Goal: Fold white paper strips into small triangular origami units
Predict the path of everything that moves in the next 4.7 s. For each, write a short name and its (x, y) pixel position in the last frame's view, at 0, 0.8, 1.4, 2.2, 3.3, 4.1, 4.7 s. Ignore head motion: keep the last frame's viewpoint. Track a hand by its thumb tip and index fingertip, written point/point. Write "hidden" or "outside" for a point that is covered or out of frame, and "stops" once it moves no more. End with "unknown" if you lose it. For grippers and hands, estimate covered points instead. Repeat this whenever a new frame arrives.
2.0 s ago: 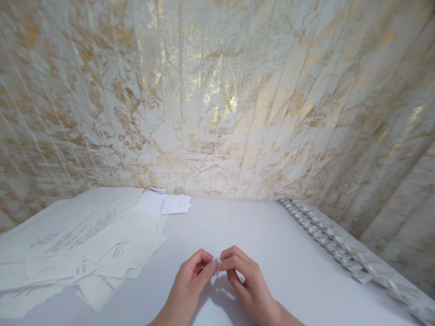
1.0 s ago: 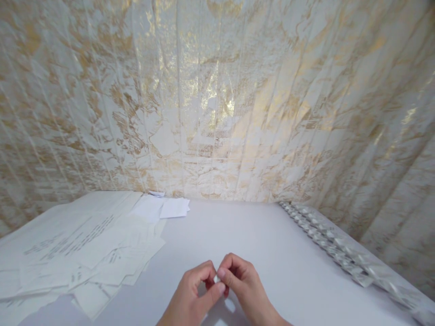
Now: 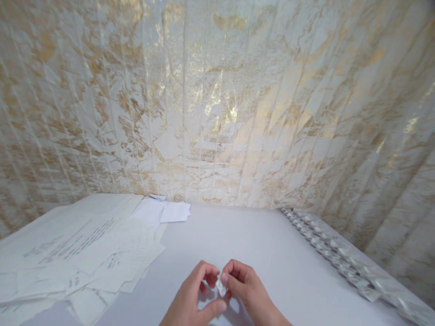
small folded white paper unit: (221, 286) (217, 280) (216, 284) (214, 273) (218, 285) stops
left hand: (221, 299)/(220, 289) (214, 282)/(215, 282) (216, 280)/(205, 271) (216, 268)/(208, 289) (221, 284)/(212, 297) stops
right hand: (219, 274)/(224, 283) (218, 279)/(219, 283) (219, 281)/(220, 268) (224, 288)/(211, 288) (218, 281)/(219, 272) (218, 277)/(219, 279) (220, 281)/(217, 279)

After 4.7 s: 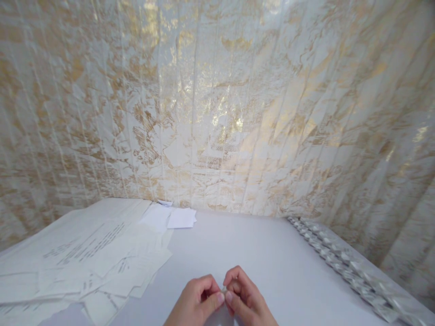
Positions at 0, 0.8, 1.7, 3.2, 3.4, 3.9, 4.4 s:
small folded white paper unit: (224, 292) (221, 285) (222, 286) (224, 278) (223, 278) (222, 282) (224, 284)
left hand: (225, 291)/(217, 303) (221, 287)/(220, 288) (221, 287)/(220, 282) (221, 275)/(223, 287) (219, 272)/(223, 281) (214, 286)/(216, 281) (215, 278)/(216, 277)
right hand: (228, 289)/(224, 287) (223, 288)/(226, 287) (226, 285)/(225, 292) (227, 280)/(226, 287) (230, 281)/(227, 290) (233, 284)/(224, 272) (236, 284)/(226, 269)

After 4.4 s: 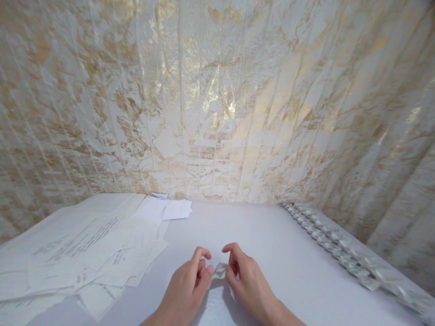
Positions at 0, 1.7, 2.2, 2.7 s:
small folded white paper unit: (220, 270) hidden (376, 289) hidden
left hand: (210, 265)/(212, 264) (206, 265)/(208, 263) (206, 264)/(209, 264) (190, 272)/(200, 258)

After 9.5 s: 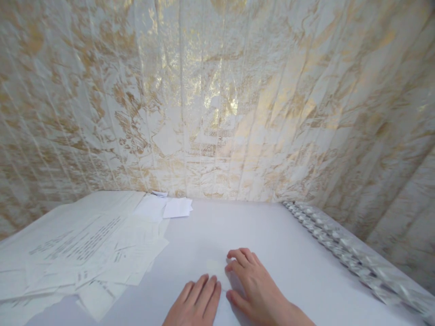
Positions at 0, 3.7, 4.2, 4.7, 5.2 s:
white paper strip: (216, 273) (218, 292) (224, 309) (215, 300) (212, 290)
right hand: (233, 294)/(224, 278) (238, 295)/(212, 282) (240, 301)/(225, 310) (220, 306)/(227, 306) (217, 295)/(222, 295)

